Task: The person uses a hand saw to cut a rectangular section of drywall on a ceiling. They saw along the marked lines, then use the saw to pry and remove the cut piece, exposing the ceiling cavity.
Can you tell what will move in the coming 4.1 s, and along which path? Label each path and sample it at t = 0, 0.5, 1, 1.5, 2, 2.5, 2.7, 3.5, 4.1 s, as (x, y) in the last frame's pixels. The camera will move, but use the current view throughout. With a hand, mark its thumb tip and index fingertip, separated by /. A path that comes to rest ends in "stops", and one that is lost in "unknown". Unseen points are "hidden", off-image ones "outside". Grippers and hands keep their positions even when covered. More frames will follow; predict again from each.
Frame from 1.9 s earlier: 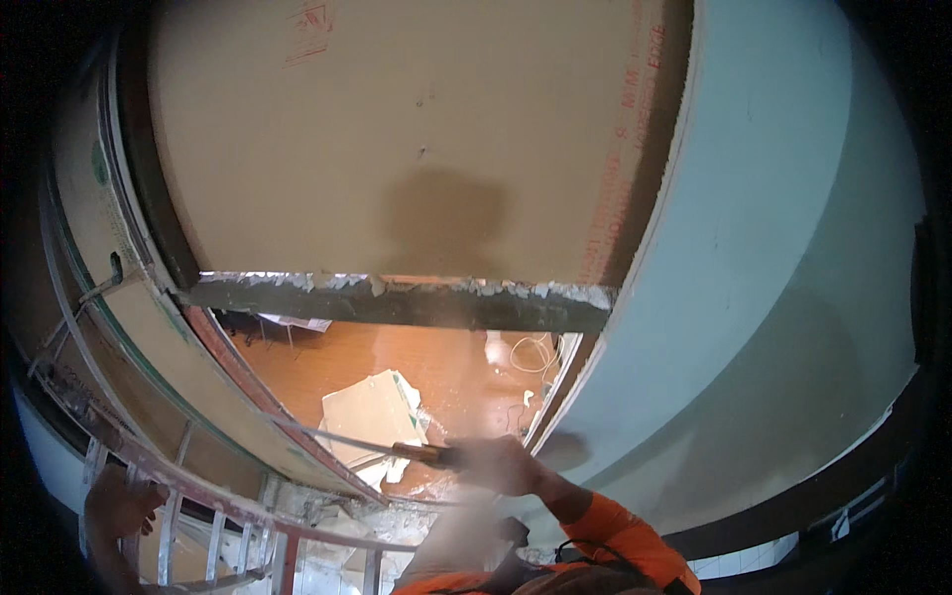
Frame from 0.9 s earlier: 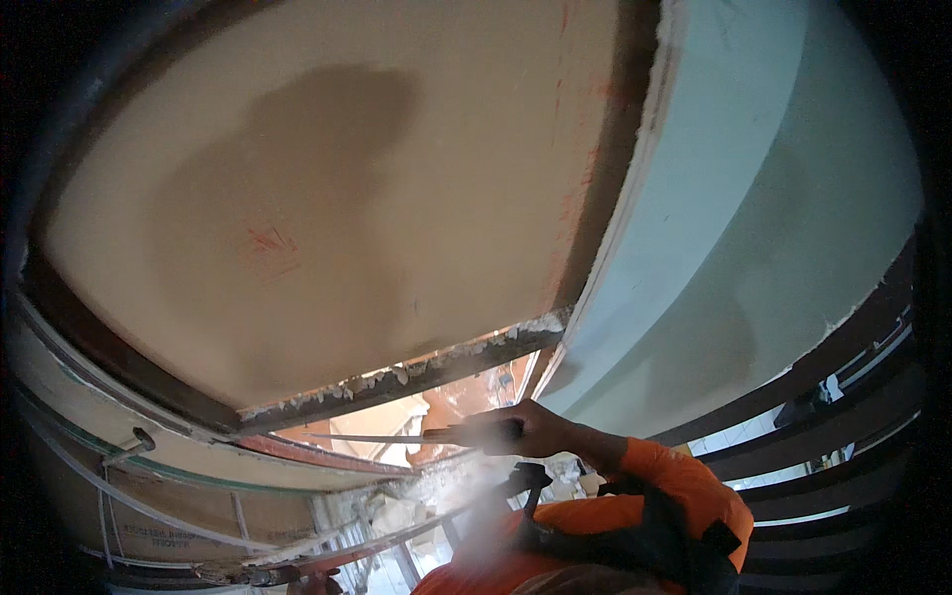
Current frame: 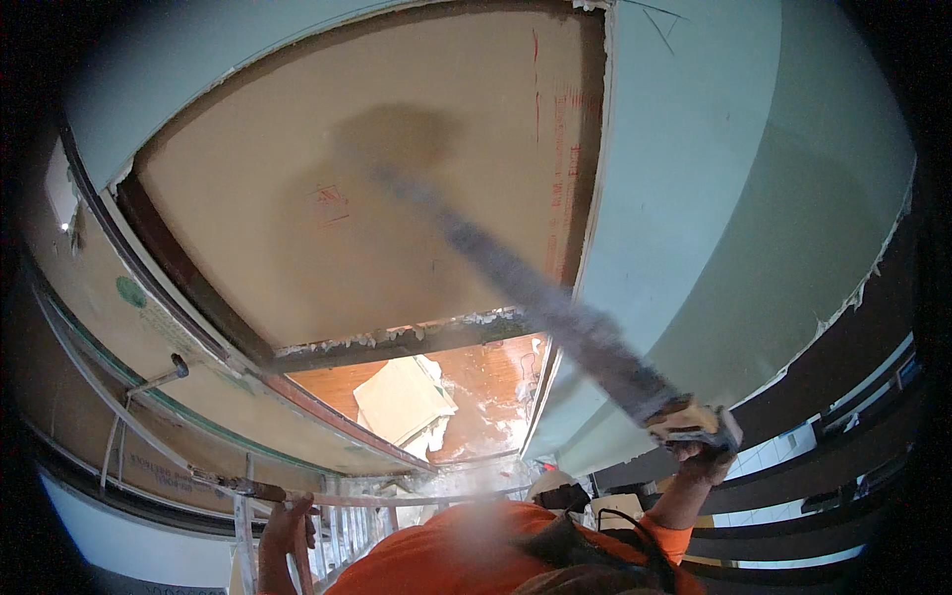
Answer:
hand saw with orange and black handle: (547, 302) (692, 249) (650, 266) (631, 268) (630, 274) (618, 294) (625, 287) (622, 260) (621, 258)
left hand: (309, 499)/(308, 506) (326, 519)/(292, 506) (369, 518)/(347, 498) (574, 381)/(549, 265) (661, 190)/(622, 92) (645, 202)/(614, 113) (652, 196)/(619, 106) (643, 180)/(614, 70) (648, 168)/(618, 72)
right hand: (724, 460)/(717, 405) (710, 467)/(741, 434) (637, 488)/(671, 443) (614, 466)/(651, 421) (618, 440)/(641, 400) (612, 438)/(630, 399) (616, 438)/(636, 396) (601, 439)/(634, 401) (605, 432)/(636, 391)

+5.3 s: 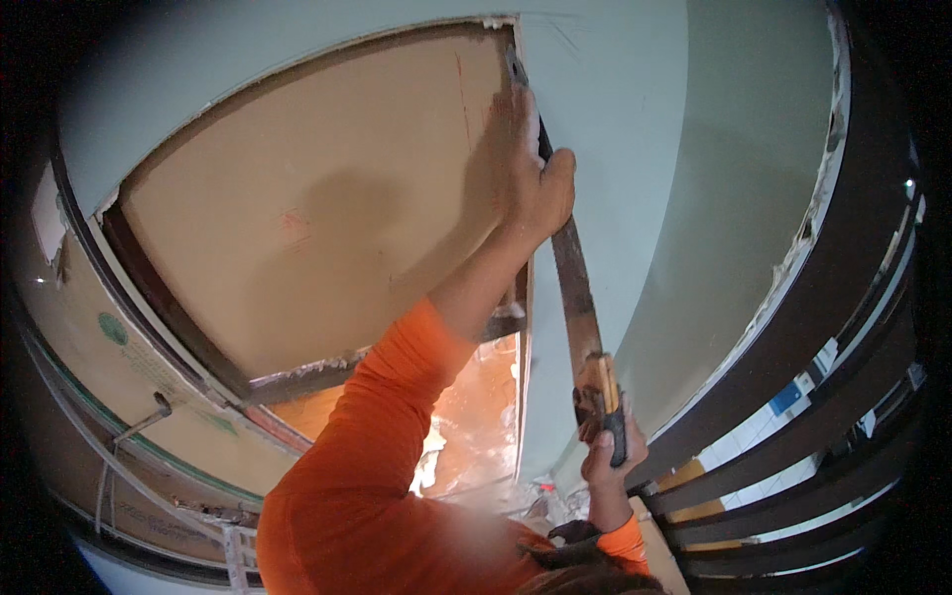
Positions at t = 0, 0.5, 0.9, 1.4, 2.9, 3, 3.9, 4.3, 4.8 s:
hand saw with orange and black handle: (568, 256) (562, 250) (566, 260) (571, 268) (576, 235) (579, 236) (582, 244) (567, 229) (565, 221)
left hand: (561, 157)/(528, 101) (558, 153)/(536, 87) (565, 164)/(525, 106) (570, 162)/(532, 98) (605, 172)/(580, 167) (606, 163)/(579, 160) (615, 171)/(581, 173) (590, 153)/(562, 150) (586, 139)/(558, 142)
right hand: (603, 434)/(625, 391) (594, 418)/(602, 384) (601, 432)/(610, 393) (605, 449)/(618, 412) (601, 423)/(617, 382) (603, 424)/(618, 384) (614, 442)/(620, 400) (599, 425)/(610, 380) (590, 420)/(607, 382)

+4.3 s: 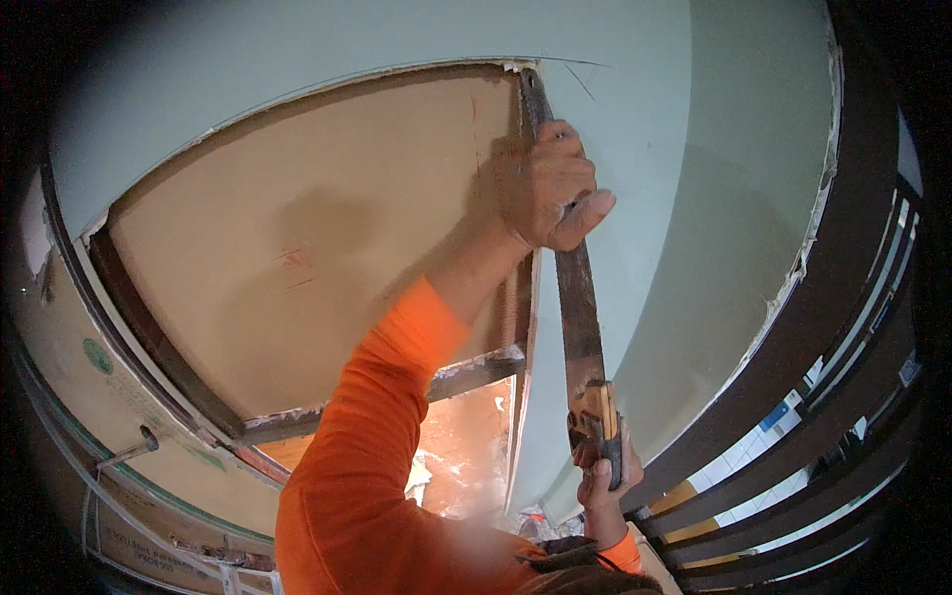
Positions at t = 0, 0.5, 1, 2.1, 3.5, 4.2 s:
hand saw with orange and black handle: (574, 277) (572, 267) (574, 339) (567, 281) (576, 275) (595, 350)
left hand: (602, 203)/(574, 199) (598, 190)/(569, 190) (603, 268)/(576, 271) (587, 203)/(564, 202) (603, 177)/(572, 184) (616, 274)/(595, 277)
right hand: (604, 461)/(611, 417) (596, 457)/(608, 418) (606, 499)/(614, 461) (593, 470)/(605, 435) (601, 459)/(616, 414) (614, 519)/(623, 478)

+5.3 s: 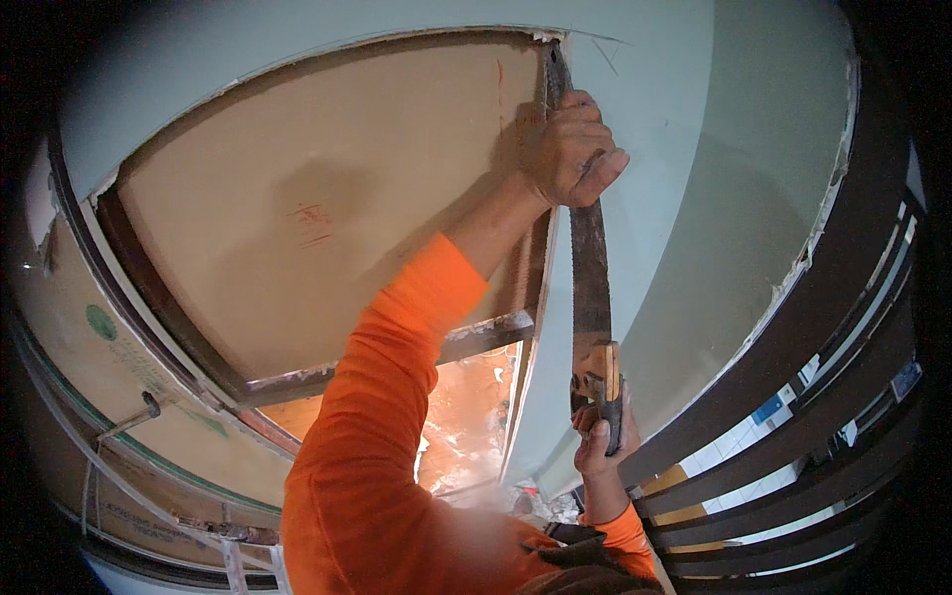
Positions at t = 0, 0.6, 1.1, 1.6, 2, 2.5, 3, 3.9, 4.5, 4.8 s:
hand saw with orange and black handle: (589, 245) (582, 353) (595, 262) (598, 251) (586, 285) (574, 284) (578, 265) (595, 277) (612, 284) (617, 289)
left hand: (621, 161)/(600, 159) (596, 282)/(573, 282) (620, 164)/(594, 168) (625, 160)/(600, 158) (611, 196)/(587, 203) (600, 220)/(584, 216) (610, 199)/(587, 200) (622, 203)/(603, 203) (641, 218)/(613, 222) (637, 202)/(608, 208)
right hand: (602, 423)/(620, 378) (606, 513)/(610, 481) (613, 434)/(626, 392) (626, 429)/(628, 388) (605, 469)/(625, 427) (585, 436)/(590, 398) (599, 432)/(604, 396) (627, 446)/(629, 406) (645, 448)/(641, 423) (655, 445)/(667, 411)

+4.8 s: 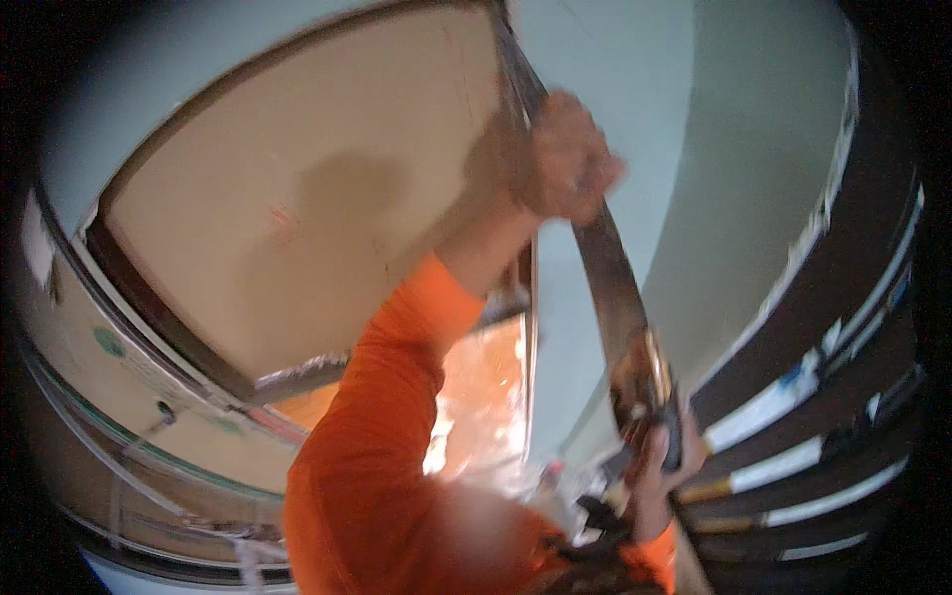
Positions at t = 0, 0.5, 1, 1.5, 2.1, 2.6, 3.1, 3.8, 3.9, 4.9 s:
hand saw with orange and black handle: (602, 256) (593, 248) (602, 240) (599, 247) (602, 229) (591, 236) (581, 240) (593, 305) (560, 330) (588, 237)
left hand: (615, 153)/(582, 164) (619, 178)/(586, 184) (618, 161)/(584, 171) (621, 165)/(593, 175) (613, 125)/(590, 143) (440, 3)/outside outside outside outside outside
right hand: (656, 431)/(673, 390) (639, 428)/(646, 391) (643, 438)/(671, 394) (658, 442)/(684, 392) (677, 411)/(686, 367) (643, 421)/(673, 367) (639, 419)/(659, 368) (641, 506)/(662, 453) (608, 511)/(637, 450) (645, 402)/(666, 354)

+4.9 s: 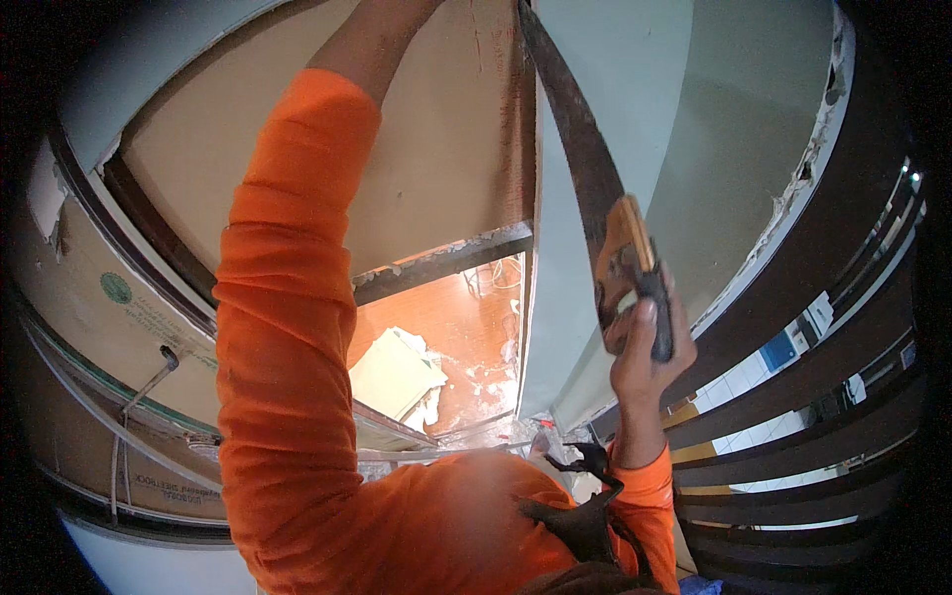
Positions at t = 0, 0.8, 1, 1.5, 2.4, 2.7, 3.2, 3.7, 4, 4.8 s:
hand saw with orange and black handle: (589, 161) (587, 168) (577, 144) (574, 165) (572, 165) (568, 156) (563, 147) (568, 157) (582, 210) (573, 212)
right hand: (642, 306)/(659, 271) (639, 337)/(648, 301) (632, 298)/(642, 268) (626, 322)/(637, 290) (619, 324)/(634, 293) (618, 302)/(635, 271) (614, 283)/(631, 249) (614, 300)/(626, 274) (629, 374)/(643, 338) (616, 361)/(629, 325)

